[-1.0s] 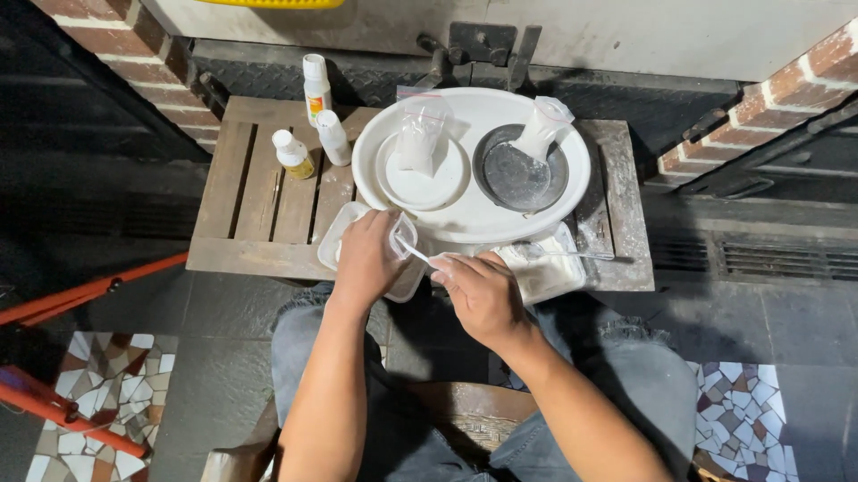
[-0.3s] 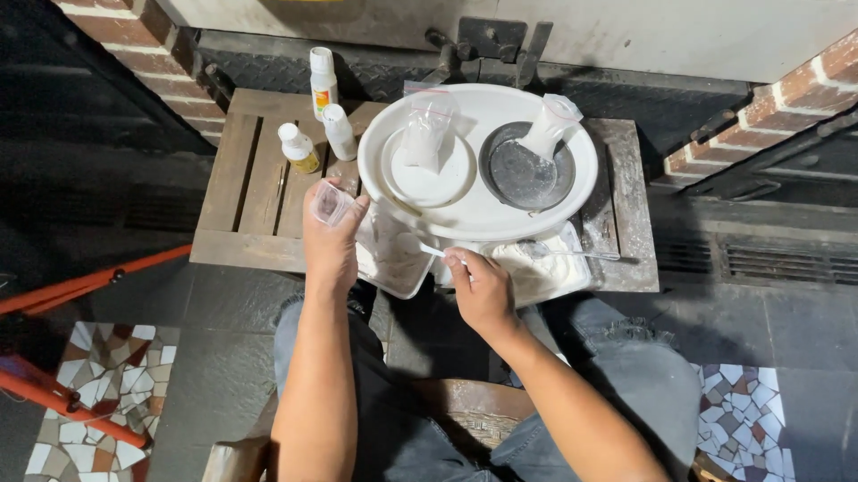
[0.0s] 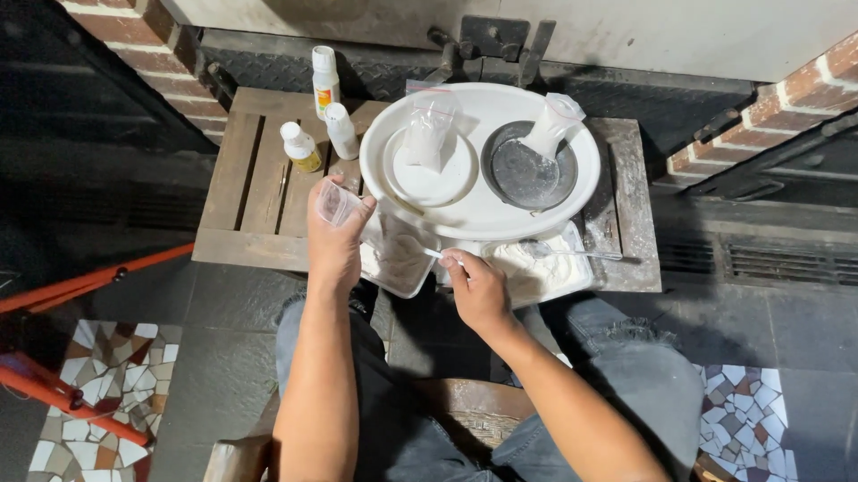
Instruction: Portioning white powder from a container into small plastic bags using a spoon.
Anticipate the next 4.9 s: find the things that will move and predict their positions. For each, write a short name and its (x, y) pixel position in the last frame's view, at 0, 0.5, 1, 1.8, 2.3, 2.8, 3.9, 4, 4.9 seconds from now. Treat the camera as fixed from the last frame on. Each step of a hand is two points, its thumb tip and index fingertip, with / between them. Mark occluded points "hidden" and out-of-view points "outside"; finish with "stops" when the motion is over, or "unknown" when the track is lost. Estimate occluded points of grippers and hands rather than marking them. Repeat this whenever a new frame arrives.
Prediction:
white plastic spoon: (429, 252) (438, 238) (449, 231) (425, 258) hidden hidden hidden hidden hidden
small clear plastic bag: (337, 205) (356, 209) (396, 225) (365, 213) (443, 243) (483, 257) (475, 267) (476, 268) (446, 258)
left hand: (372, 198)/(342, 180) (391, 205)/(356, 184) (411, 239)/(393, 197) (401, 218)/(368, 188) (462, 255)/(444, 204) (482, 287)/(475, 220) (502, 282)/(489, 240) (501, 282)/(490, 241) (474, 276)/(460, 232)
right hand: (443, 258)/(443, 253) (473, 240)/(466, 241) (498, 240)/(487, 237) (437, 273)/(433, 270) (445, 294)/(446, 262) (489, 278)/(485, 281) (471, 305)/(476, 275) (473, 309)/(481, 284) (448, 302)/(449, 271)

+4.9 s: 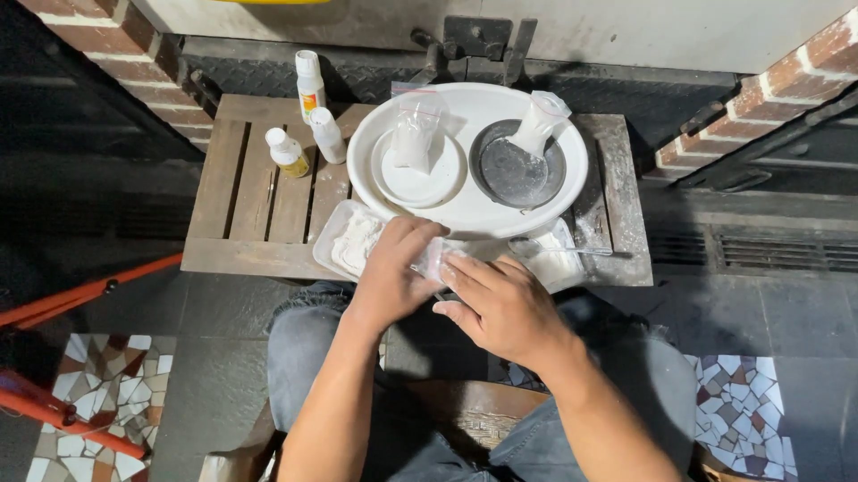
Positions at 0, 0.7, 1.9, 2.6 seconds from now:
white plastic spoon: hidden (420, 279) (401, 263) (397, 264)
small clear plastic bag: (433, 260) (391, 239) (349, 218) (354, 218)
left hand: (462, 277)/(446, 233) (417, 248)/(396, 211) (385, 216)/(356, 195) (388, 215)/(359, 196)
right hand: (436, 304)/(436, 272) (439, 304)/(444, 262) (414, 281)/(409, 274) (414, 282)/(408, 276)

